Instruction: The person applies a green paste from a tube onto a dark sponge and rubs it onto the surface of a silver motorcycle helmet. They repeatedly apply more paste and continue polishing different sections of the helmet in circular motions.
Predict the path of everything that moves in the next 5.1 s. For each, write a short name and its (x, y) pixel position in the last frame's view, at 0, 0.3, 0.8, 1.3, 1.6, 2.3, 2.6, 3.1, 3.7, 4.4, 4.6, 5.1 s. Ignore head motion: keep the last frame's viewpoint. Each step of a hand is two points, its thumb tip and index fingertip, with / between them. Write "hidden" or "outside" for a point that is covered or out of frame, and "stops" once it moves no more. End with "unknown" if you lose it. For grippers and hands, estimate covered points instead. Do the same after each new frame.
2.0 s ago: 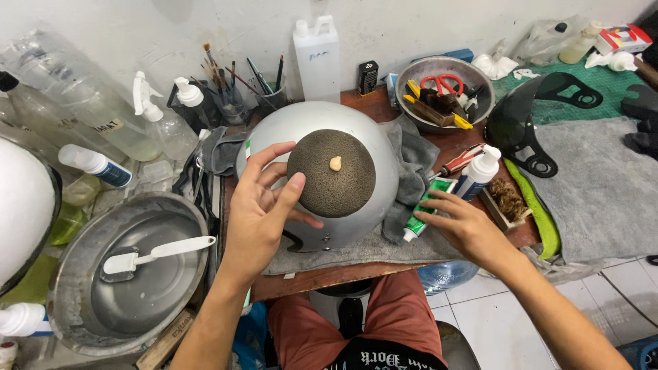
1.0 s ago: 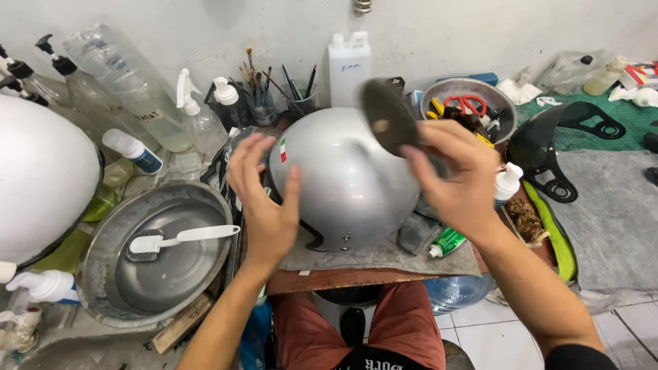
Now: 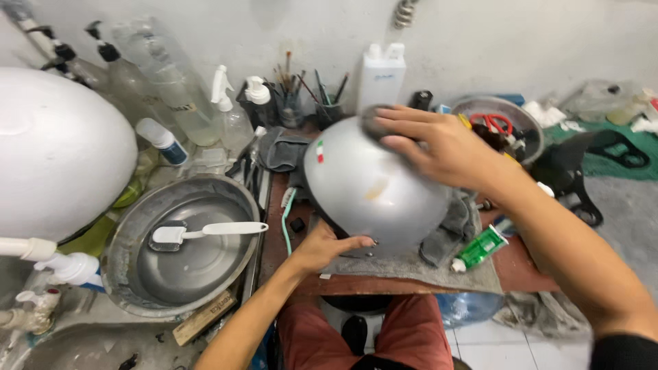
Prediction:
round dark sponge pad: (382, 124) (401, 185) (348, 192) (325, 192) (310, 141) (381, 145) (411, 226) (396, 214) (417, 206) (369, 239) (379, 232) (370, 249)
silver motorcycle helmet: (377, 187) (373, 184) (377, 184) (370, 176) (370, 184) (374, 184) (378, 182) (381, 175) (380, 186) (381, 178) stops
left hand: (370, 246)/(374, 217) (371, 248)/(374, 219) (365, 239)/(374, 216) (358, 236)/(364, 215) (366, 241)/(371, 220) (363, 242)/(368, 231) (368, 240)/(374, 223) (373, 239)/(374, 227) (370, 247)/(376, 223) (334, 197)/(370, 193) (333, 195)/(372, 197) (315, 198)/(361, 196)
right hand: (388, 144)/(376, 129) (407, 218)/(394, 208) (360, 227)/(342, 215) (335, 234)/(325, 223) (307, 161)/(309, 159) (370, 173)/(366, 147) (413, 247)/(404, 236) (399, 235)/(383, 211) (415, 229)/(402, 212) (369, 269)/(352, 252) (384, 258)/(368, 238) (376, 274)/(360, 259)

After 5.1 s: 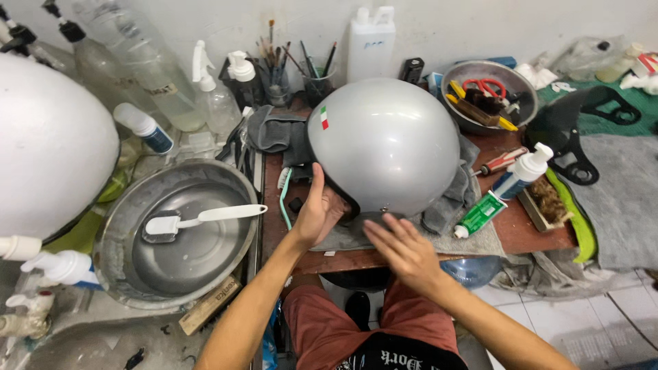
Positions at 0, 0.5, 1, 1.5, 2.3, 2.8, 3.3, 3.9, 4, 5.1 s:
round dark sponge pad: (374, 224) (382, 111) (443, 120) (455, 124) (396, 91) (411, 79) (318, 145) (319, 117) (325, 141) (431, 141)
left hand: (315, 175)/(361, 171) (317, 169)/(355, 163) (326, 168)/(340, 153) (327, 166)/(345, 158) (325, 167)/(342, 157) (329, 167)/(344, 156) (339, 178)/(350, 173) (333, 174)/(349, 167) (332, 180)/(345, 172) (322, 169)/(339, 161)
right hand: (382, 249)/(366, 235) (384, 130)/(367, 108) (449, 124)/(443, 109) (453, 148)/(452, 126) (397, 101)/(382, 96) (406, 77)/(391, 78) (317, 170)/(320, 169) (316, 137)/(322, 138) (331, 169)/(331, 170) (428, 159)/(425, 139)

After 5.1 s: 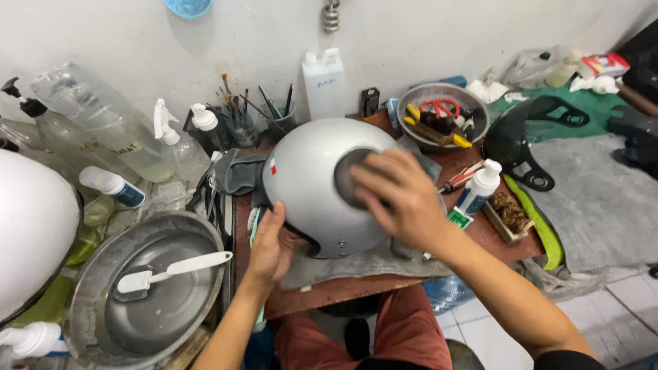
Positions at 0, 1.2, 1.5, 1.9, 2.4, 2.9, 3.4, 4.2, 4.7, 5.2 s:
round dark sponge pad: (360, 178) (353, 205) (387, 174) (329, 250) (361, 229) (385, 183) (379, 151) (355, 200) (313, 208) (315, 201)
silver motorcycle helmet: (334, 187) (337, 186) (336, 183) (337, 182) (336, 184) (335, 190) (352, 174) (337, 188) (329, 193) (325, 192)
left hand: (276, 210)/(293, 199) (273, 207)/(297, 197) (280, 208)/(301, 197) (279, 207)/(297, 200) (279, 207)/(297, 203) (279, 207)/(297, 202) (283, 156)/(314, 150) (270, 185)/(306, 168) (267, 185)/(327, 169) (271, 203)/(324, 170)
right hand: (361, 195)/(353, 177) (359, 236)/(341, 223) (389, 194)/(377, 176) (344, 280)/(321, 263) (367, 248)/(355, 241) (385, 199)/(379, 188) (375, 173)/(369, 155) (349, 230)/(345, 215) (307, 232)/(298, 226) (310, 220)/(301, 210)

